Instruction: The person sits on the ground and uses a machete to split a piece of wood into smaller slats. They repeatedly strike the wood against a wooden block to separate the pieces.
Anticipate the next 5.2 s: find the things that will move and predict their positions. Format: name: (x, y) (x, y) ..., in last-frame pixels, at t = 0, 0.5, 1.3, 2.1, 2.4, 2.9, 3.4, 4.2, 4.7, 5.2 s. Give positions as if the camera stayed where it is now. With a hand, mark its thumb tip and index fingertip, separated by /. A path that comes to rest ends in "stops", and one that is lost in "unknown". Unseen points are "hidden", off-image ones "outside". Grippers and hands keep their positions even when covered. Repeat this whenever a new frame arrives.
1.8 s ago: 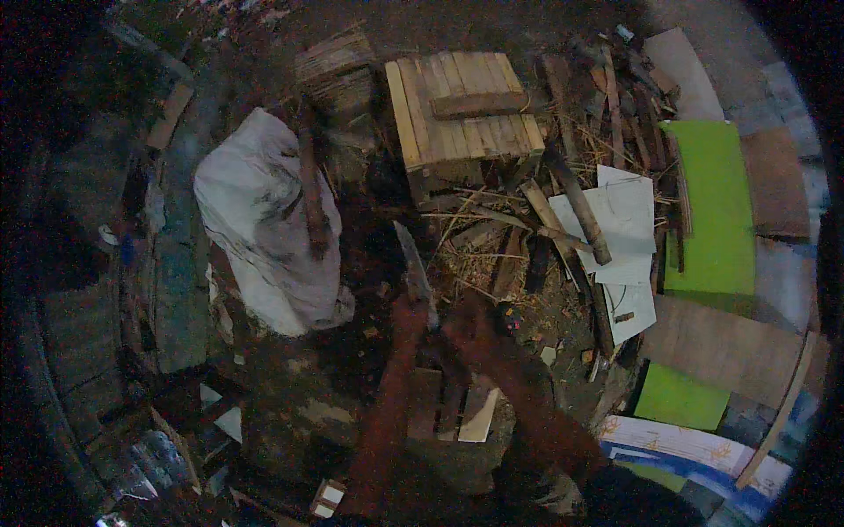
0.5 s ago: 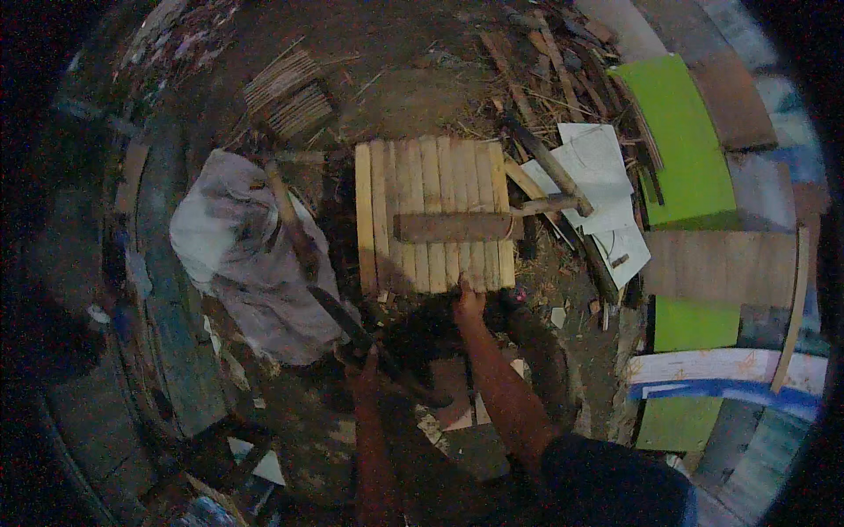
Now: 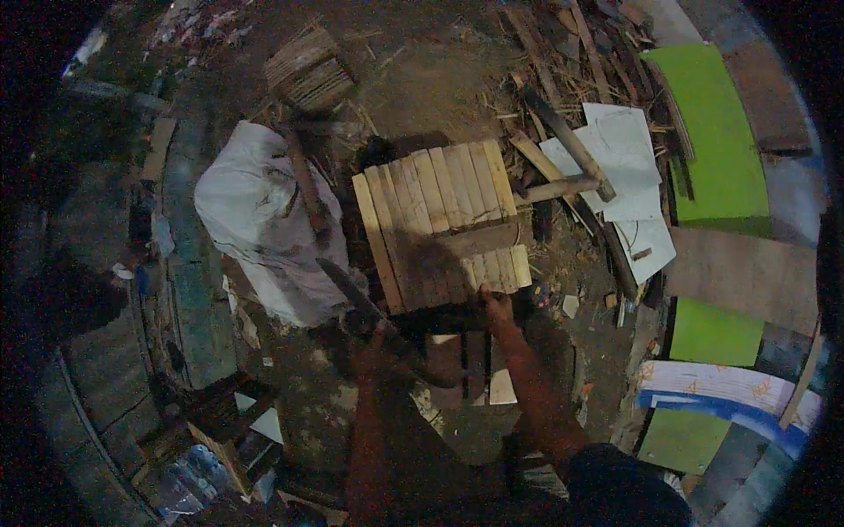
machete with curved wooden handle: (356, 295) (446, 231) (502, 258) (415, 255) (432, 260) (463, 257) (420, 267) (470, 257) (427, 257) (409, 267)
long split bamboo slat: (367, 329) (420, 240) (412, 251) (360, 300) (358, 282) (348, 268) (349, 271) (364, 281) (361, 287) (376, 301)
left hand: (387, 326)/(372, 313) (447, 237)/(436, 233) (266, 266)/(336, 201) (299, 342)/(349, 308) (289, 330)/(336, 295) (287, 307)/(337, 271) (288, 306)/(339, 275) (310, 307)/(347, 276) (315, 331)/(350, 286) (316, 358)/(350, 305)
right hand: (481, 287)/(481, 287) (459, 302)/(459, 274) (489, 292)/(494, 284) (456, 297)/(455, 294) (458, 297)/(456, 292) (468, 293)/(467, 293) (459, 311)/(459, 309) (472, 293)/(473, 288) (465, 302)/(464, 301) (450, 305)/(450, 295)

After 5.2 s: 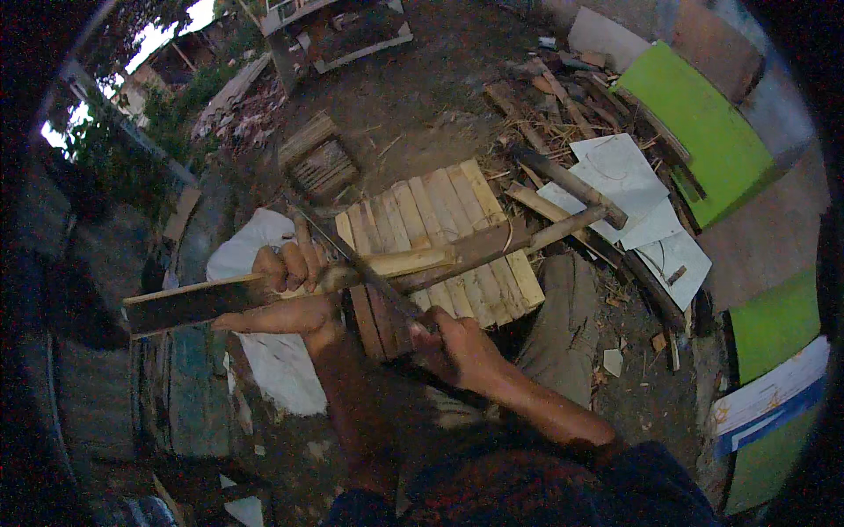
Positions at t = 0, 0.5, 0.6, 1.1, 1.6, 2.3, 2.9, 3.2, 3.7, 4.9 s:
machete with curved wooden handle: (367, 273) (454, 264) (403, 299) (451, 270) (519, 224) outside (477, 158) (420, 176) (306, 160) (389, 255)
long split bamboo slat: (303, 281) (299, 281) (304, 280) (304, 292) (347, 282) (439, 134) (305, 146) (299, 172) (274, 176) (263, 244)
left hand: (210, 329)/(272, 281) (208, 335)/(271, 288) (206, 335)/(268, 289) (213, 340)/(272, 294) (242, 363)/(271, 324) (254, 206)/(308, 189) (169, 91)/(232, 68) (168, 133)/(233, 108) (143, 104)/(174, 100) (100, 207)/(129, 204)
right hand: (423, 323)/(430, 322) (459, 317)/(462, 327) (443, 332)/(450, 338) (466, 315)/(476, 324) (488, 276)/(489, 285) (485, 16)/(489, 12) (498, 238)/(509, 221) (456, 262)/(462, 245) (366, 250)/(365, 215) (417, 316)/(418, 289)

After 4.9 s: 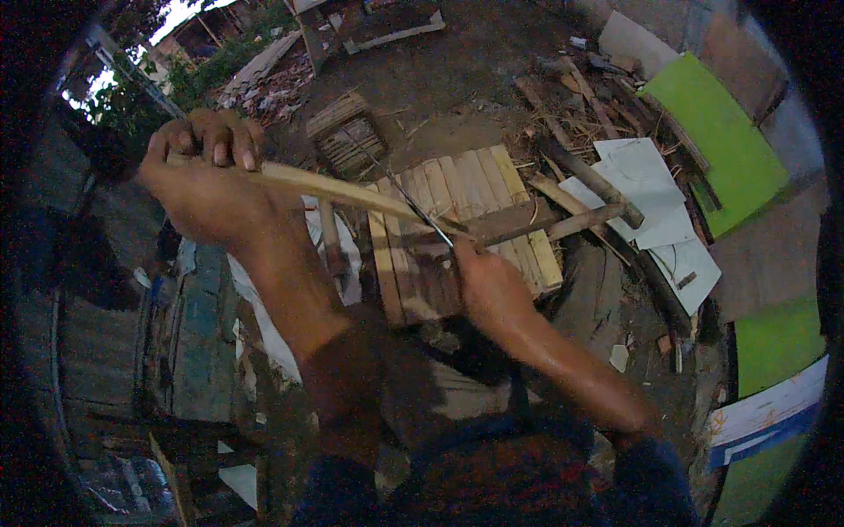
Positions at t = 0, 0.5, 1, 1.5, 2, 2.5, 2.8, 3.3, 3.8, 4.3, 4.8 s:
machete with curved wooden handle: (425, 217) (370, 208) (459, 223) (438, 239) (463, 235) (419, 228) (435, 231) (351, 203) (459, 231) (437, 249) (485, 243)
long split bamboo slat: (316, 187) (299, 186) (309, 182) (323, 194) (321, 191) (315, 201) (311, 203) (308, 215) (320, 203) (327, 213) (344, 223)
left hand: (156, 137)/(188, 136) (153, 150)/(185, 155) (163, 145)/(196, 150) (163, 152)/(193, 157) (167, 148)/(195, 153) (156, 167)/(192, 175) (159, 173)/(196, 187) (158, 198)/(198, 217) (157, 183)/(195, 200) (153, 193)/(187, 206) (159, 220)/(186, 235)
right hand: (446, 277)/(449, 253) (441, 284)/(442, 257) (479, 288)/(483, 275) (477, 300)/(484, 286) (486, 296)/(492, 281) (465, 290)/(468, 278) (464, 295)/(469, 281) (427, 297)/(430, 271) (476, 290)/(479, 270) (467, 298)/(471, 278) (498, 294)/(502, 294)

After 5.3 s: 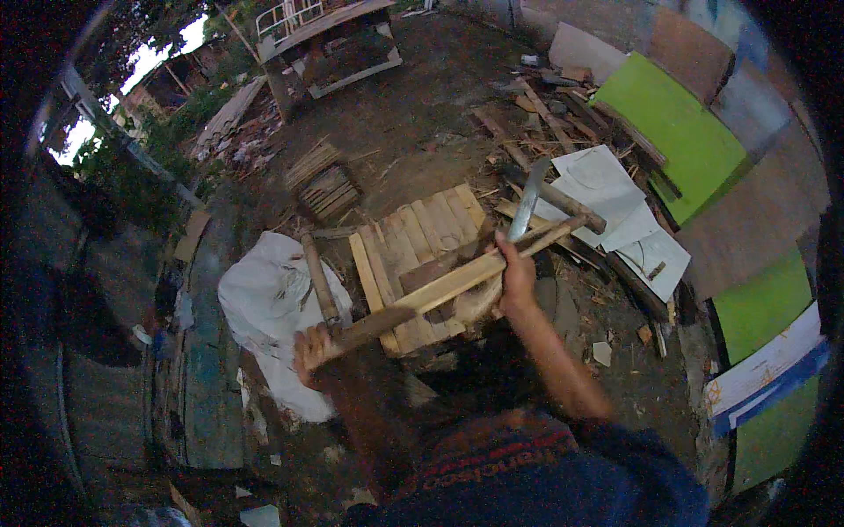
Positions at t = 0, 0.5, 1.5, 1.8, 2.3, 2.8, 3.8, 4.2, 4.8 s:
machete with curved wooden handle: (524, 213) (405, 166) (391, 199) (325, 175) (380, 254) (348, 238) (359, 152) (438, 240) (452, 251)
long split bamboo slat: (419, 300) (462, 260) (342, 212) (339, 218) (337, 240) (345, 237) (345, 193) (346, 218) (347, 208)
left hand: (308, 344)/(311, 338) (473, 224)/(450, 181) (244, 152)/(266, 159) (236, 164)/(258, 166) (215, 207)/(231, 208) (218, 213)/(238, 207) (282, 151)/(275, 156) (254, 195)/(252, 196) (240, 165)/(247, 166)
right hand: (500, 233)/(492, 242) (447, 265)/(460, 244) (422, 265)/(420, 248) (379, 274)/(370, 211) (423, 337)/(409, 278) (437, 329)/(431, 271) (415, 242)/(402, 179) (450, 298)/(442, 251) (468, 307)/(469, 268)

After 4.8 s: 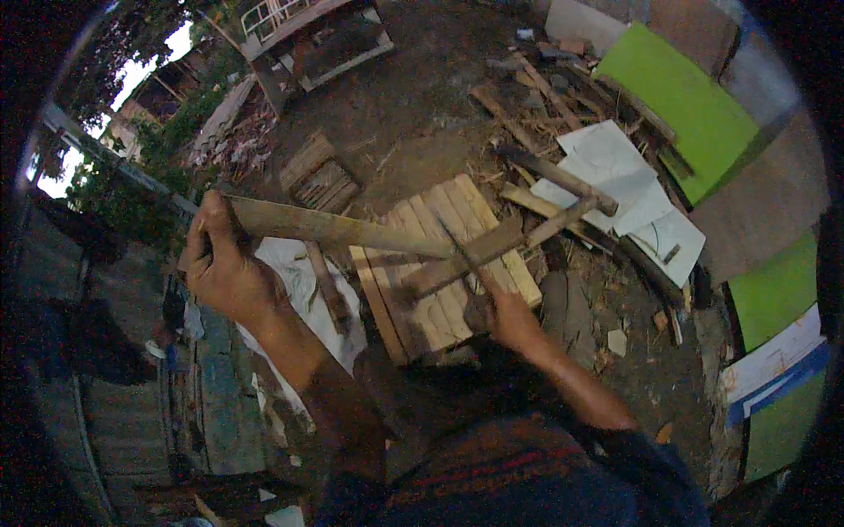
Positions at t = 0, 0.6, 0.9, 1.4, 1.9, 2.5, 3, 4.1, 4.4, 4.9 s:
machete with curved wooden handle: (462, 253) (432, 223) (330, 186) (320, 223) (464, 265) (438, 249) (399, 262) (462, 273) (505, 278) (529, 230)
long split bamboo slat: (336, 229) (311, 219) (304, 203) (328, 244) (333, 249) (325, 217) (317, 272) (328, 293) (333, 298) (401, 301)
left hand: (211, 198)/(222, 194) (187, 176)/(230, 166) (211, 167)/(236, 169) (167, 215)/(213, 205) (160, 230)/(204, 220) (200, 161)/(232, 147) (176, 272)/(206, 254) (200, 322)/(227, 303) (273, 309)/(294, 286) (318, 323)/(331, 303)
right hand: (480, 312)/(480, 270) (450, 276)/(454, 233) (390, 299)/(377, 227) (385, 330)/(372, 255) (475, 320)/(477, 284) (456, 298)/(455, 259) (437, 322)/(420, 273) (492, 323)/(486, 285) (497, 307)/(505, 299) (510, 264)/(508, 271)

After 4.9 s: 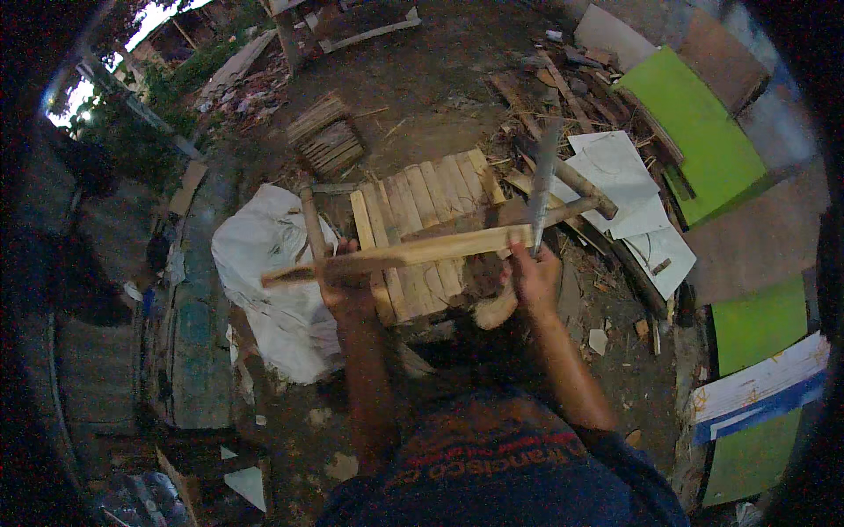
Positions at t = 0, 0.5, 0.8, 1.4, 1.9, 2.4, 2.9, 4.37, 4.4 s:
machete with curved wooden handle: (539, 204) (592, 216) (590, 225) (567, 230) (572, 232) (617, 239) (646, 329) (590, 308) (579, 307)
long split bamboo slat: (402, 254) (434, 241) (437, 258) (444, 269) (450, 269) (476, 253) (583, 287) (612, 300) (612, 300)
left hand: (313, 268)/(328, 249) (340, 249)/(349, 237) (334, 262)/(351, 248) (340, 286)/(342, 277) (361, 275)/(346, 270) (367, 267)/(363, 261) (499, 253)/(494, 242) (509, 271)/(513, 255) (509, 270)/(513, 254)
right hand: (517, 233)/(512, 241) (564, 235)/(563, 240) (571, 252)/(564, 255) (552, 259)/(556, 264) (556, 255)/(559, 262) (594, 248)/(594, 255) (652, 313)/(646, 309) (590, 323)/(596, 318) (582, 320)/(589, 314)

